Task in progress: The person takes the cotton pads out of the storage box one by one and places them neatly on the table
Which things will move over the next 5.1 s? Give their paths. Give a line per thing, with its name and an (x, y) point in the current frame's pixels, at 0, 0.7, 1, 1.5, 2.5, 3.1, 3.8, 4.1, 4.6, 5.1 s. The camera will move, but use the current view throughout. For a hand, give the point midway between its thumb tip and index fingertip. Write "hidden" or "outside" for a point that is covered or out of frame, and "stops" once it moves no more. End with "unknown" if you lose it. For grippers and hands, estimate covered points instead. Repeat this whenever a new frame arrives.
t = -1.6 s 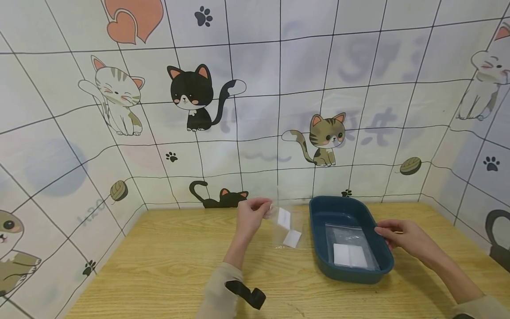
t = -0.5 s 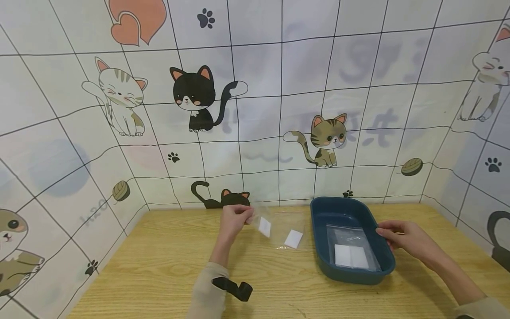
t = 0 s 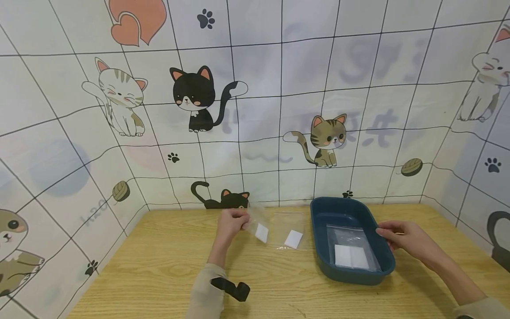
left hand: (252, 217) (245, 225) (244, 228) (243, 231) (243, 218) (256, 213) (268, 210) (275, 208) (284, 208) (290, 209)

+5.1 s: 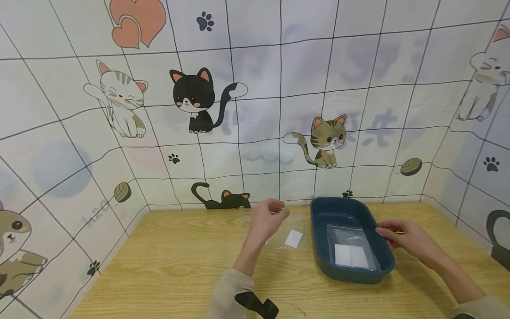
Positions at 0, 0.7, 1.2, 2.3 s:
left hand: (290, 210) (307, 212) (320, 218) (344, 227)

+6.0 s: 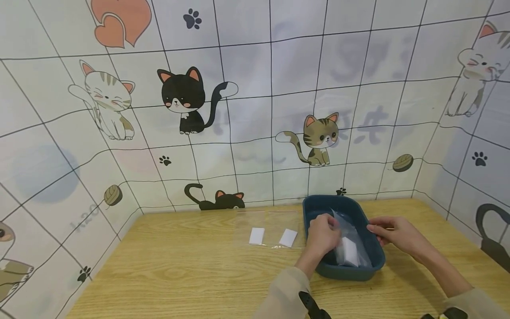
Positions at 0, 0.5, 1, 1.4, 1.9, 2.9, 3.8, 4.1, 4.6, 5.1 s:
clear zip bag with white cotton pad: (346, 239) (346, 237) (341, 237) (336, 235) (326, 231) (308, 231) (291, 229) (274, 228) (267, 226) (258, 225)
left hand: (342, 229) (344, 222) (341, 221) (337, 216) (329, 213) (305, 213) (284, 211) (275, 209) (267, 207) (257, 204)

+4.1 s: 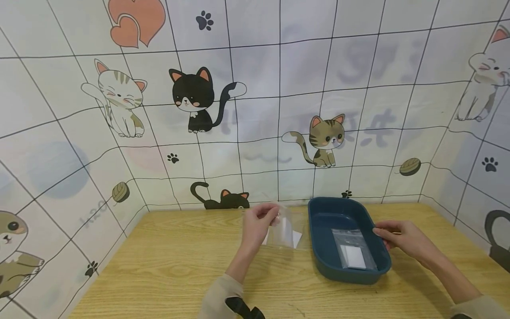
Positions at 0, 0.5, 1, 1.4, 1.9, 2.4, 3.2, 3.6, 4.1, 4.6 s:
clear zip bag with white cotton pad: (281, 226) (274, 224) (265, 223) (256, 221) (248, 220) (239, 220) (229, 224) (225, 227) (222, 230) (222, 231)
left hand: (282, 208) (273, 206) (264, 203) (256, 201) (248, 200) (237, 201) (228, 207) (224, 211) (221, 215) (217, 218)

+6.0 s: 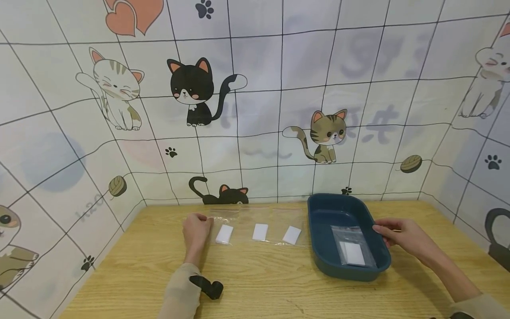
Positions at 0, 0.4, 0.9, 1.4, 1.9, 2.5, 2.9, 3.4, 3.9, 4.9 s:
left hand: (212, 220) (211, 223) (210, 221) (211, 217) (219, 211) (227, 207) (234, 205) (241, 203) (250, 201) (277, 200)

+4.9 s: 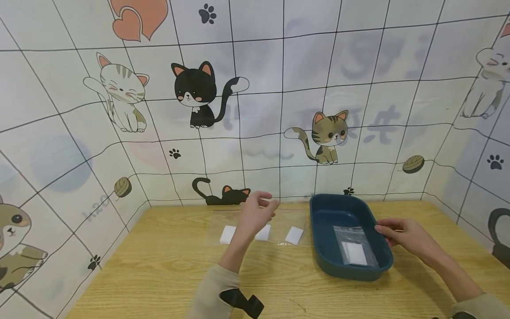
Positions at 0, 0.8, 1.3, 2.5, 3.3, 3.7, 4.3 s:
left hand: (279, 200) (303, 202) (320, 206) (343, 221) (348, 229) (347, 230) (350, 235)

